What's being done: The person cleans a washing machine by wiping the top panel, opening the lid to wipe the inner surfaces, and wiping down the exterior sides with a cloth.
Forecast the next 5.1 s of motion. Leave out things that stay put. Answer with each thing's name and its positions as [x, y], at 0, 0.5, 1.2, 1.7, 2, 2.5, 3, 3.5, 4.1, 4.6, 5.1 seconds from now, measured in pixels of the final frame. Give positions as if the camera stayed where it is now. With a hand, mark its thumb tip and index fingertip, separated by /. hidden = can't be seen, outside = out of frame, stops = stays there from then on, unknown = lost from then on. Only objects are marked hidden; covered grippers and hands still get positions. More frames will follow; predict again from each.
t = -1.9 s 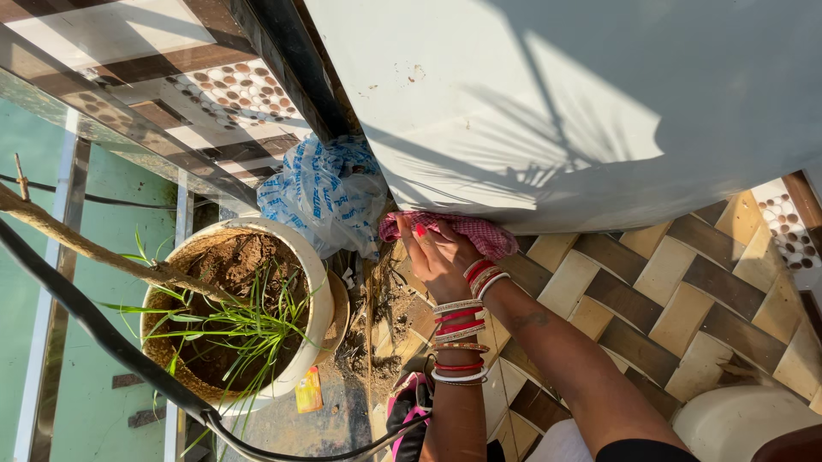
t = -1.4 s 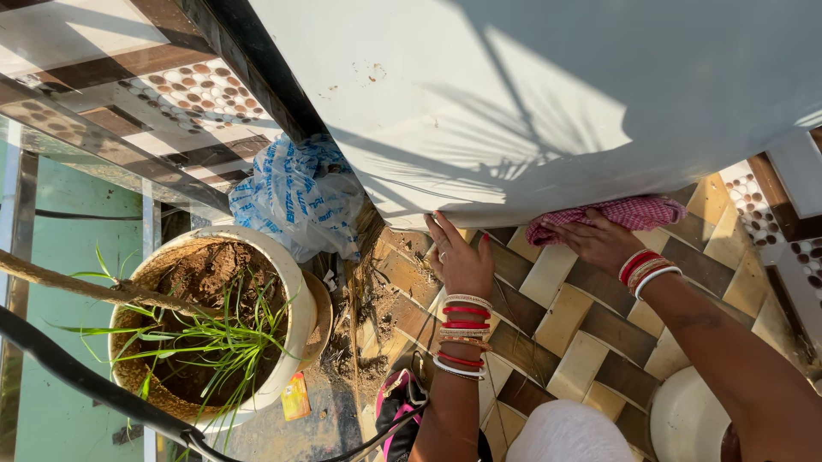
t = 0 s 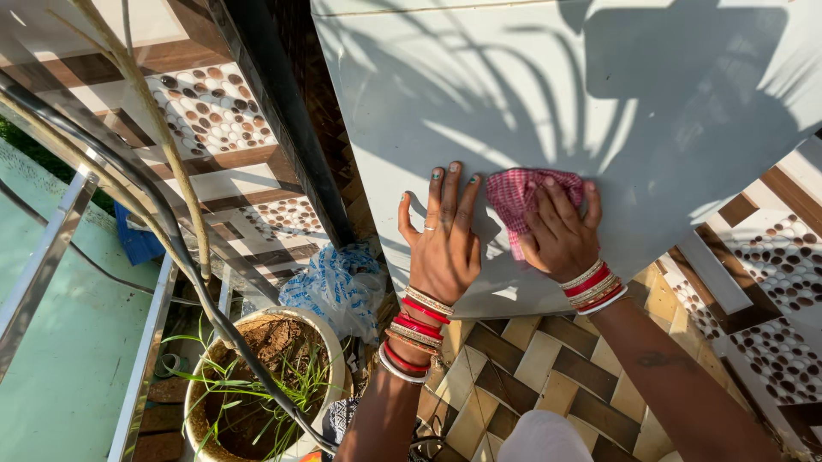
pink checkered cloth: [529, 203] [406, 149] [380, 130] [429, 63] outside [588, 10] [796, 151] outside outside [324, 134] [394, 255]
left hand: [470, 228]/[474, 173] [419, 224]/[414, 175] [399, 178]/[373, 129] [417, 140]/[375, 83] [479, 138]/[456, 84] [480, 138]/[456, 87] [485, 134]/[459, 76] [490, 144]/[464, 77] [485, 151]/[453, 75] [296, 246]/[237, 191] [352, 245]/[334, 194]
right hand: [525, 224]/[531, 210] [406, 204]/[389, 161] [393, 193]/[360, 152] [432, 36]/outside outside [566, 78]/outside [767, 165]/outside [661, 28]/outside outside [305, 195]/[265, 161] [390, 268]/[361, 254]

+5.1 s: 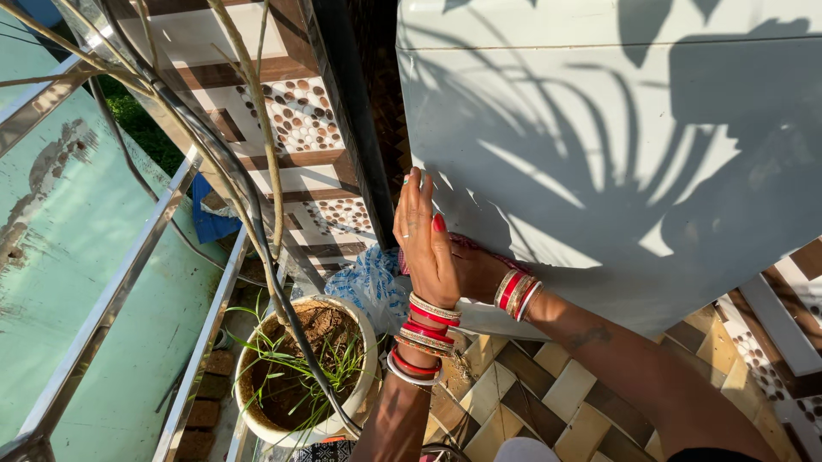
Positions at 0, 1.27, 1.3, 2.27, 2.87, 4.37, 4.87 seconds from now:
pink checkered cloth: [456, 248] [581, 249] [609, 243] outside [706, 330] [688, 330] [755, 314]
left hand: [436, 223]/[424, 177] [543, 245]/[535, 201] [537, 240]/[524, 198] [522, 241]/[492, 206] [601, 288]/[597, 245] [634, 307]/[655, 273] [614, 315]/[639, 286]
right hand: [451, 260]/[426, 243] [569, 267]/[570, 249] [597, 259]/[599, 239] outside [746, 347]/[766, 347] [724, 328]/[752, 334] [780, 308]/outside

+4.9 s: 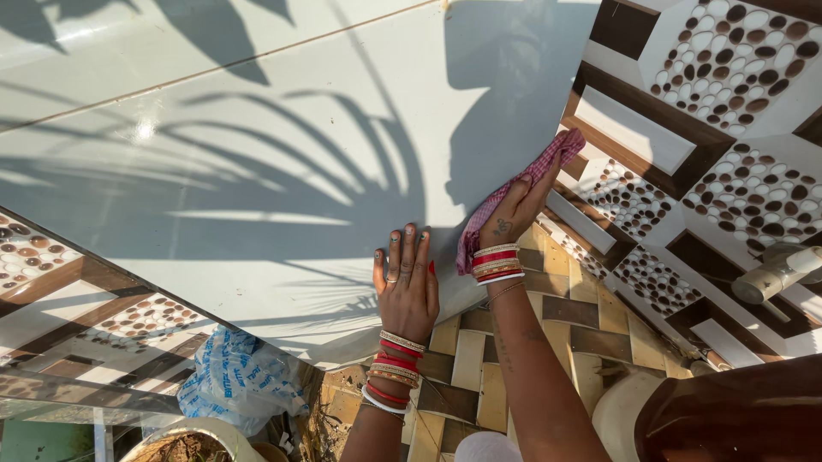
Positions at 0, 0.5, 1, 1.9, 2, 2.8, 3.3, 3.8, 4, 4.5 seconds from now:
pink checkered cloth: [516, 195] [480, 209] [268, 335] [10, 319] [101, 302] [162, 348] [121, 353] [43, 279] outside [23, 161]
left hand: [425, 272]/[422, 236] [375, 276]/[356, 239] [47, 375]/outside [106, 364]/[41, 318] [144, 333]/[72, 314] [144, 367]/[132, 348] [123, 371]/[88, 346] [57, 318]/[47, 285] outside outside
right hand: [525, 180]/[557, 156] [496, 192]/[526, 175] [190, 377]/[164, 357] [81, 324]/[44, 305] [173, 293]/[154, 282] [378, 204]/[411, 163] [271, 284]/[265, 259] [65, 430]/[31, 403] [2, 401]/outside outside

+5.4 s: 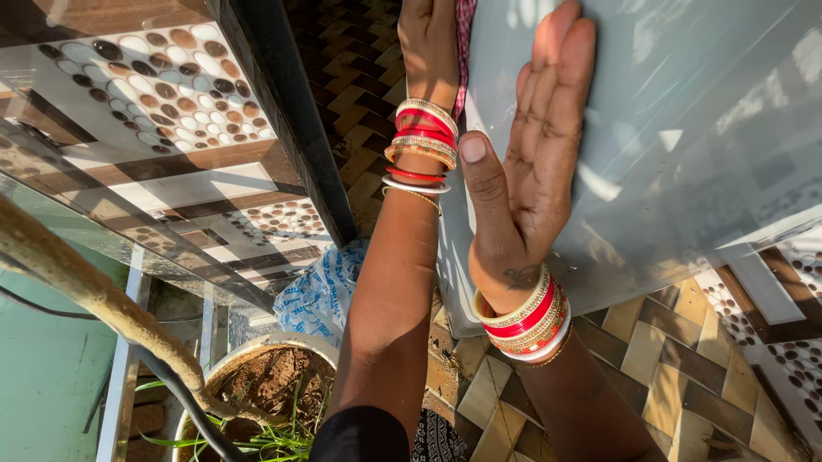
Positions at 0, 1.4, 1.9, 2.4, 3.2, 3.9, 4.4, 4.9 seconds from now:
pink checkered cloth: [464, 38] [422, 111] [403, 121] [412, 218] [398, 235] [411, 149] [429, 113] outside
left hand: [457, 3]/[463, 3] [437, 137]/[439, 120] [427, 160]/[410, 142] [432, 234]/[425, 221] [427, 264]/[427, 248] [451, 219]/[439, 195] [467, 187]/[460, 143] [484, 121]/outside
right hand: [475, 137]/[571, 75] [430, 244]/[436, 196] [448, 244]/[449, 197] [436, 238]/[438, 205] [412, 237]/[413, 204] [392, 280]/[376, 259] [469, 193]/[445, 142] [597, 230]/[613, 119]

